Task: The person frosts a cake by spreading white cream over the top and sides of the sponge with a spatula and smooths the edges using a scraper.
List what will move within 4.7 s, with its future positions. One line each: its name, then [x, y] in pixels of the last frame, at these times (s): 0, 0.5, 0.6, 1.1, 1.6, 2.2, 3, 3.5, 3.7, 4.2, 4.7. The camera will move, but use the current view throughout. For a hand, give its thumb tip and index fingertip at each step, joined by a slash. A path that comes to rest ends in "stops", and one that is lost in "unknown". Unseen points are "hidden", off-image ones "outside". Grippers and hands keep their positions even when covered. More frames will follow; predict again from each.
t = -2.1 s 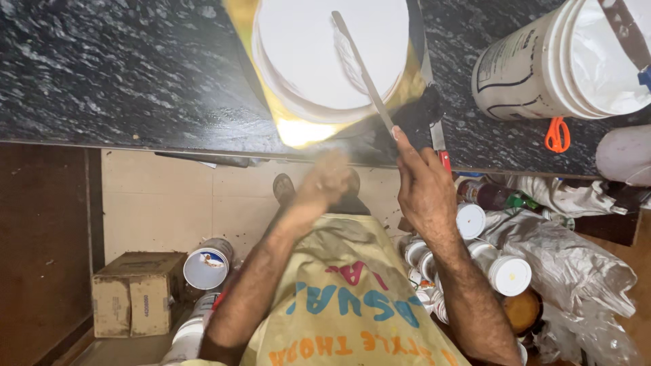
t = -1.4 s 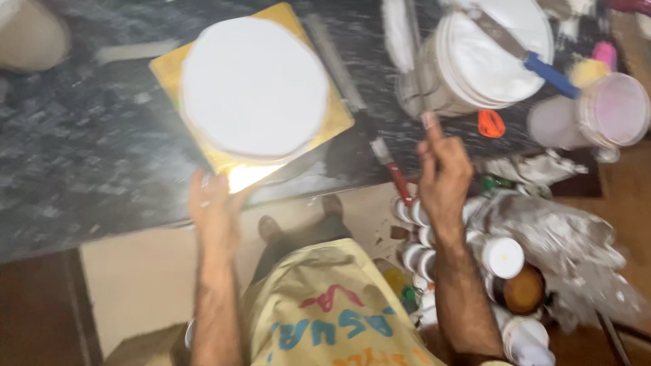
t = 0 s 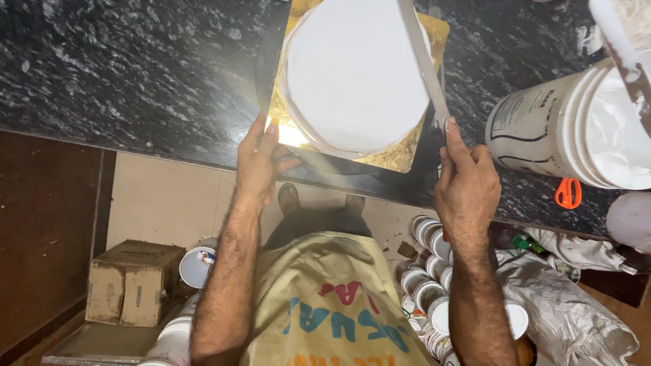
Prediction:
white frosted cake on gold board: [356, 73] [364, 77] [364, 77] [364, 83] [364, 82] [365, 82] [367, 82] [367, 82] [366, 71] [355, 85] [365, 80]
dark round cake turntable: [351, 85] [355, 89] [355, 90] [356, 92] [355, 93] [357, 92] [358, 92] [359, 92] [360, 86] [350, 99] [356, 94]
long black-handled palette knife: [431, 81] [358, 90] [339, 107] [441, 88] [366, 116] [454, 101] [446, 118] [368, 166] [419, 132] [609, 132] [497, 108]
black plastic scraper card: [452, 143] [452, 143] [452, 143] [452, 143] [452, 143] [452, 143] [452, 143] [452, 143] [452, 143] [452, 143] [439, 166]
left hand: [273, 126]/[270, 110] [279, 128]/[279, 111] [279, 128]/[280, 111] [278, 130]/[274, 113] [278, 129]/[277, 112] [279, 124]/[276, 111] [283, 123]/[282, 108] [285, 124]/[285, 106] [284, 126]/[286, 109] [281, 141]/[278, 128] [306, 161]/[305, 147]
right hand: [443, 153]/[449, 124] [403, 156]/[395, 127] [393, 171]/[380, 140] [455, 162]/[461, 132] [406, 181]/[402, 150] [463, 173]/[468, 142] [448, 197]/[452, 166] [406, 236]/[399, 203] [451, 226]/[439, 215] [566, 194]/[564, 176] [430, 168]/[438, 151]

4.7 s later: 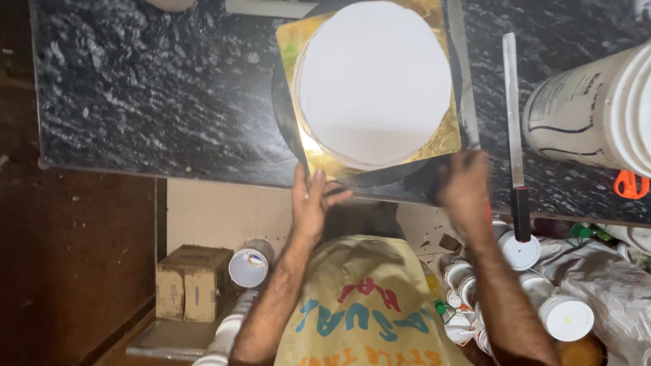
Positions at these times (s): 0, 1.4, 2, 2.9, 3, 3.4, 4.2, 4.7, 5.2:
white frosted cake on gold board: [372, 85] [357, 78] [351, 95] [360, 100] [358, 101] [361, 103] [349, 107] stops
dark round cake turntable: [364, 100] [355, 91] [350, 109] [360, 113] [357, 112] [357, 115] [347, 118] stops
black plastic scraper card: [460, 165] [518, 106] [435, 194] [495, 161] [471, 154] [458, 147] [453, 140] stops
left hand: [319, 173]/[318, 157] [367, 214]/[359, 189] [292, 173]/[278, 146] [360, 223]/[349, 193] [334, 213]/[321, 184] [341, 227]/[335, 180] [321, 221]/[311, 181] [332, 234]/[331, 189] [331, 239]/[330, 195]
right hand: [452, 166]/[460, 148] [504, 108]/[539, 85] [441, 181]/[439, 167] [497, 171]/[502, 161] [483, 173]/[479, 159] [453, 164]/[448, 158] [448, 163]/[443, 153] [450, 161]/[444, 151] [451, 157]/[446, 148]

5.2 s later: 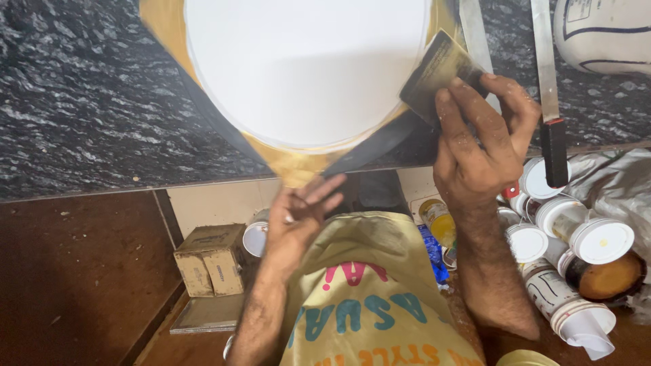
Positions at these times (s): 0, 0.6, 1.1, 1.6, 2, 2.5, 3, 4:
white frosted cake on gold board: [307, 49] [305, 51] [307, 45] [308, 42] [301, 39] [303, 39] [300, 27] [296, 32]
dark round cake turntable: [307, 65] [309, 66] [312, 62] [314, 57] [306, 54] [310, 57] [302, 45] [298, 52]
black plastic scraper card: [442, 77] [439, 84] [442, 88] [434, 92] [424, 99] [424, 110] [403, 147] [450, 61]
left hand: [314, 220]/[303, 170] [300, 213]/[287, 162] [301, 216]/[284, 161] [301, 214]/[281, 158] [317, 226]/[305, 163] [312, 220]/[292, 158] [300, 214]/[282, 161] [160, 40]/[189, 40]
right hand: [443, 103]/[433, 94] [439, 122]/[432, 100] [443, 124]/[438, 100] [441, 132]/[436, 103] [436, 140]/[434, 113] [435, 144]/[433, 117] [426, 173]/[422, 155] [458, 61]/[472, 56]

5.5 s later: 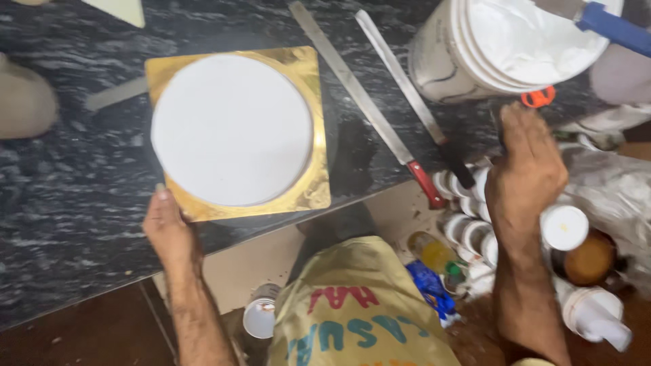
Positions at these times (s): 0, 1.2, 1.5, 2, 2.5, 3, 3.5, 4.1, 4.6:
white frosted cake on gold board: [234, 132] [232, 130] [229, 138] [239, 124] [235, 114] [231, 130] [227, 136] stops
dark round cake turntable: [240, 140] [242, 141] [240, 147] [248, 137] [242, 127] [241, 142] [238, 147] stops
black plastic scraper card: [500, 124] [325, 156] [324, 164] [337, 185] [336, 169] [335, 153] [331, 169] [324, 162] [320, 166]
left hand: [163, 188]/[178, 177] [273, 266]/[255, 221] [254, 256]/[231, 219] [252, 258]/[230, 222] [217, 240]/[193, 205] [237, 248]/[217, 216] [243, 252]/[215, 211] [270, 261]/[251, 222] [274, 263]/[262, 222]
right hand: [523, 135]/[514, 109] [335, 176]/[332, 157] [333, 185]/[330, 165] [348, 203]/[346, 186] unknown

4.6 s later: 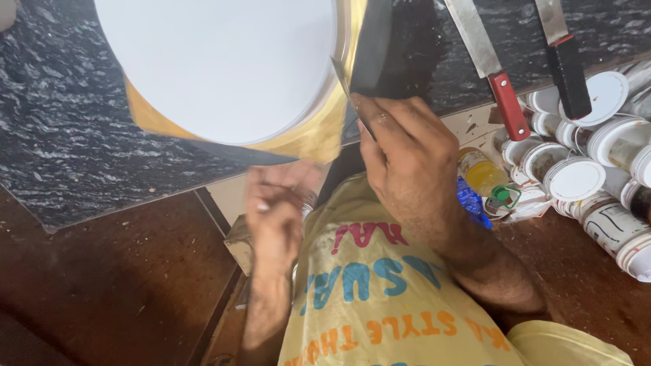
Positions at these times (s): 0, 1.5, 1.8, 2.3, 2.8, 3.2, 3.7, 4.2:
white frosted cake on gold board: [219, 46] [210, 47] [200, 17] [243, 18] [251, 22] [264, 25] [247, 15] [271, 1]
dark round cake turntable: [236, 61] [227, 64] [216, 35] [251, 34] [256, 39] [270, 41] [252, 30] [274, 19]
black plastic scraper card: [346, 86] [342, 105] [390, 119] [540, 20] [378, 40] [387, 48] [497, 74] [592, 44]
left hand: [293, 204]/[277, 157] [313, 215]/[298, 166] [244, 196]/[219, 149] [188, 133]/[175, 109] [314, 170]/[309, 148] [307, 177]/[288, 149] [265, 182]/[241, 144] [414, 135]/[413, 87]
right hand: [367, 123]/[359, 96] [367, 141]/[357, 105] [435, 167]/[429, 126] [535, 42]/[543, 26] [379, 40]/[392, 32] [389, 52]/[401, 39] [507, 81]/[516, 59] [601, 41]/[599, 14]

